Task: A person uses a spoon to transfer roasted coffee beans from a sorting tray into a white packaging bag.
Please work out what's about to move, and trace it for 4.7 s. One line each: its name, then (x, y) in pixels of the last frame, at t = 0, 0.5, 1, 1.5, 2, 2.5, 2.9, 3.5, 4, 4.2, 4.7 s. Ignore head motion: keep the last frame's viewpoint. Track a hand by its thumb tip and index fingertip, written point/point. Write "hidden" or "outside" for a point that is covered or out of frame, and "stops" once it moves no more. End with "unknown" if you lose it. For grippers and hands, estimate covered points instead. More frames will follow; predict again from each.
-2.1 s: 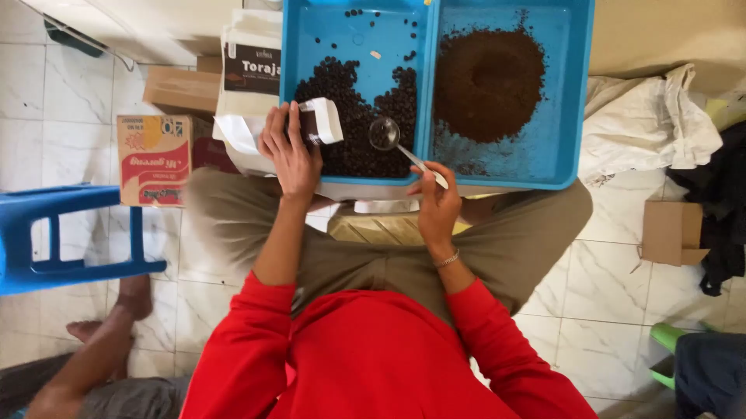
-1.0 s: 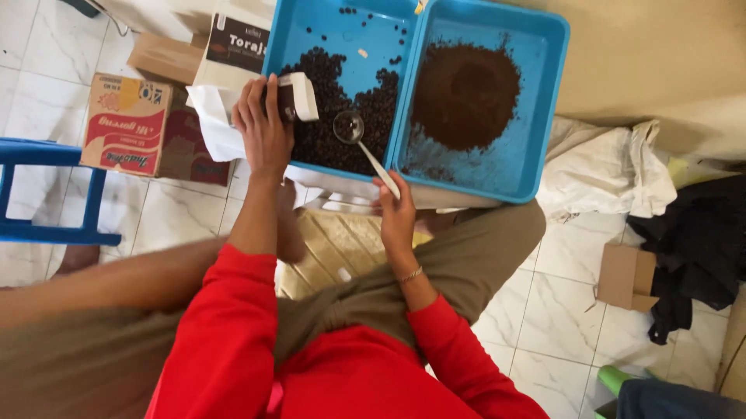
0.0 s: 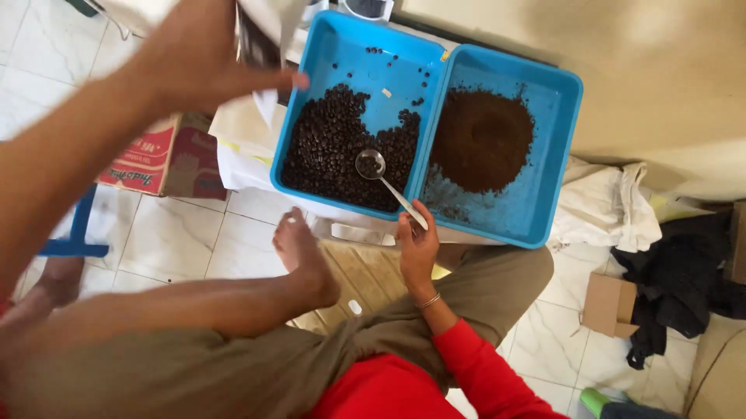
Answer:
white and dark brown Toraja coffee bag: (263, 41) (274, 55) outside (315, 3) (318, 74) (335, 110) (337, 84) (330, 71) (323, 80) (329, 81) (320, 104)
metal spoon: (392, 190) (380, 137) (413, 131) (405, 105) (418, 104) (400, 96) (400, 111) (405, 122) (417, 120) (414, 127) (418, 118)
left hand: (301, 99)/outside (323, 90)/(246, 2) (302, 35)/outside (353, 37)/outside (316, 120)/(311, 39) (336, 154)/(328, 78) (348, 120)/(330, 42) (354, 101)/(320, 25) (344, 110)/(318, 32) (341, 119)/(323, 38) (321, 144)/(317, 69)
right hand: (403, 215)/(413, 199) (409, 147)/(398, 141) (449, 160)/(438, 146) (430, 129)/(421, 116) (452, 113)/(437, 107) (429, 106)/(410, 102) (429, 148)/(407, 130) (425, 141)/(420, 127) (438, 127)/(424, 125) (441, 126)/(428, 125) (449, 126)/(437, 119)

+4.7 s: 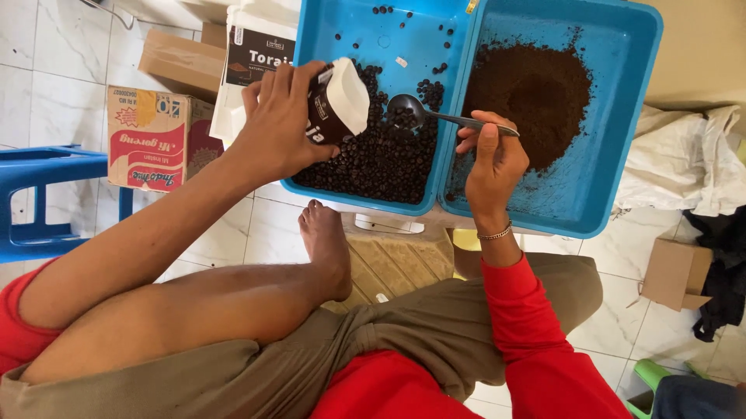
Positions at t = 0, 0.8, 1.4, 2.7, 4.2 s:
white and dark brown Toraja coffee bag: (330, 111) (338, 142) (329, 114) (334, 133) (333, 118)
metal spoon: (449, 119) (411, 149) (447, 104) (455, 120) (458, 111)
left hand: (336, 155)/(322, 69) (353, 183)/(337, 104) (352, 153)/(325, 65) (336, 178)/(329, 94) (355, 161)/(334, 74)
right hand: (489, 128)/(474, 116) (449, 179)/(427, 164) (482, 117)/(469, 105) (502, 120)/(485, 118) (504, 116)/(490, 109)

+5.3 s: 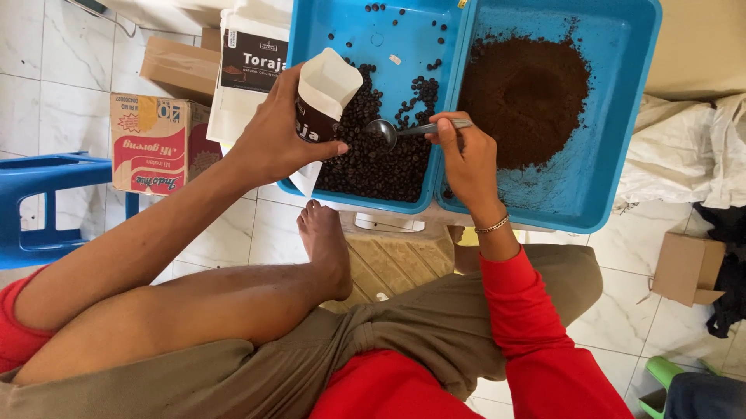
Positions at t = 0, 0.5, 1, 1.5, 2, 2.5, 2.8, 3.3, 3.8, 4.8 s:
white and dark brown Toraja coffee bag: (321, 111) (326, 138) (331, 140) (319, 117) (323, 132) (328, 153) (330, 137) (300, 98) (312, 111) (322, 130)
metal spoon: (418, 129) (442, 121) (415, 157) (422, 117) (426, 125) (441, 122) (424, 156) (412, 104) (404, 121) (436, 105)
left hand: (344, 149)/(314, 64) (334, 181)/(321, 106) (352, 184)/(332, 110) (341, 154)/(312, 74) (342, 174)/(320, 99) (340, 195)/(327, 123) (356, 185)/(335, 113) (334, 130)/(292, 58) (336, 147)/(304, 73) (348, 175)/(324, 109)
right hand: (443, 122)/(430, 125) (493, 119)/(470, 115) (446, 184)/(425, 164) (445, 124)/(434, 115) (464, 114)/(446, 118) (496, 137)/(473, 127) (467, 192)/(440, 169) (436, 126)/(428, 109) (436, 125)/(425, 117) (497, 154)/(475, 127)

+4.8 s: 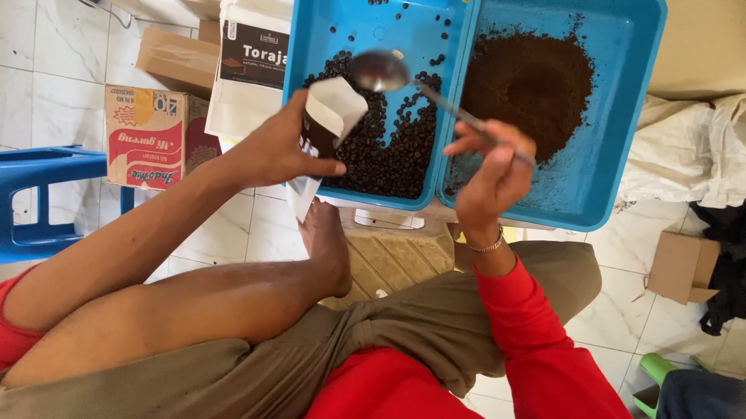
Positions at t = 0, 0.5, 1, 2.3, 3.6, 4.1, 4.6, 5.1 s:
white and dark brown Toraja coffee bag: (323, 126) (312, 110) (321, 125) (320, 128) (324, 162) (325, 134) (315, 113) (322, 154)
metal spoon: (441, 101) (422, 93) (413, 112) (427, 113) (441, 117) (449, 96) (406, 123) (435, 119)
left hand: (349, 171)/(325, 104) (337, 146)/(308, 78) (342, 169)/(316, 100) (343, 169)/(318, 105) (345, 207)/(321, 148) (354, 173)/(326, 108) (340, 150)/(314, 80) (345, 197)/(323, 143)
right hand: (501, 152)/(479, 124) (444, 119)/(435, 101) (453, 116)/(436, 108) (454, 115)/(441, 107) (482, 120)/(472, 115) (487, 118)/(480, 110) (426, 128)/(421, 120) (467, 111)/(463, 108)

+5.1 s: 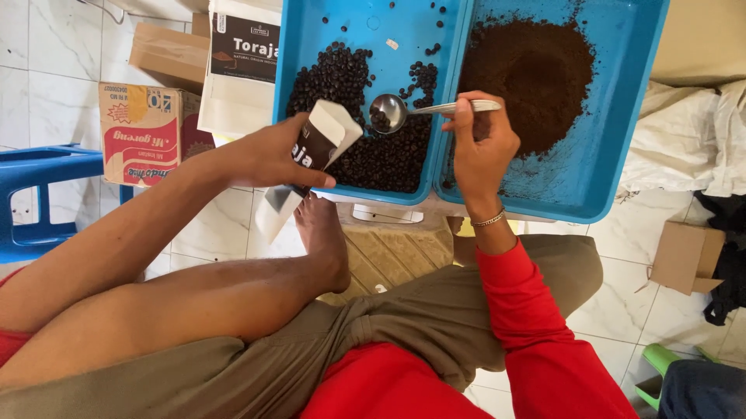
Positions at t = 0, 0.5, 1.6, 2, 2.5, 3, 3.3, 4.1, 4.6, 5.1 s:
white and dark brown Toraja coffee bag: (317, 148) (318, 149) (313, 123) (317, 155) (316, 157) (319, 158) (325, 156) (327, 136) (324, 131) (317, 116)
metal spoon: (431, 109) (399, 144) (408, 120) (432, 109) (413, 129) (413, 131) (413, 135) (453, 77) (442, 97) (424, 116)
left hand: (340, 192)/(318, 136) (344, 191)/(322, 132) (340, 159)/(317, 96) (341, 198)/(320, 146) (336, 201)/(317, 148) (337, 202)/(327, 145) (344, 203)/(335, 139) (345, 181)/(348, 97) (341, 176)/(341, 94) (338, 157)/(319, 79)
right hand: (464, 101)/(460, 98) (432, 155)/(428, 153) (431, 112)/(426, 111) (469, 102)/(462, 99) (457, 130)/(452, 123) (456, 144)/(453, 137) (458, 154)/(455, 144) (484, 96)/(482, 84) (473, 98)/(458, 96) (456, 101)/(441, 105)

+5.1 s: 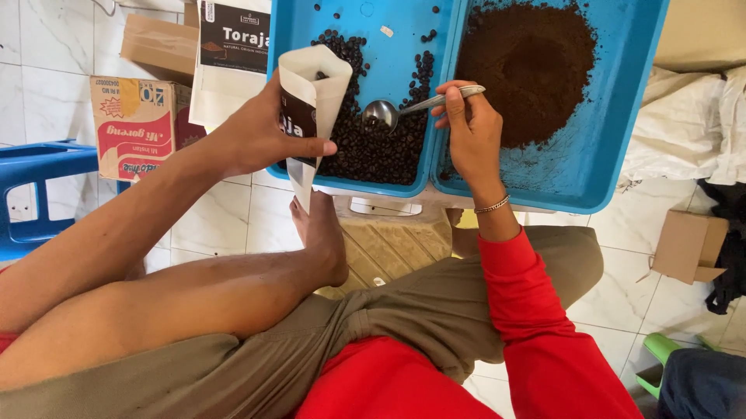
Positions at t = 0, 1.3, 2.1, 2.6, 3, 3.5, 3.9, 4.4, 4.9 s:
white and dark brown Toraja coffee bag: (308, 107) (315, 128) (313, 122) (313, 122) (311, 149) (310, 145) (313, 128) (308, 115) (310, 140)
metal spoon: (420, 106) (446, 87) (425, 84) (408, 113) (433, 93) (402, 136) (449, 80) (432, 92) (434, 95)
left hand: (331, 149)/(310, 68) (332, 173)/(329, 102) (331, 163)/(324, 88) (331, 163)/(323, 88) (327, 188)/(324, 144) (340, 186)/(319, 141) (337, 169)/(318, 112) (330, 152)/(314, 91) (330, 177)/(324, 131)
right hand: (452, 89)/(437, 94) (520, 118)/(497, 102) (453, 93)/(439, 86) (436, 100)/(421, 102) (482, 99)/(462, 89) (448, 158)/(424, 143) (510, 112)/(490, 88) (461, 94)/(443, 90) (476, 91)/(458, 85)

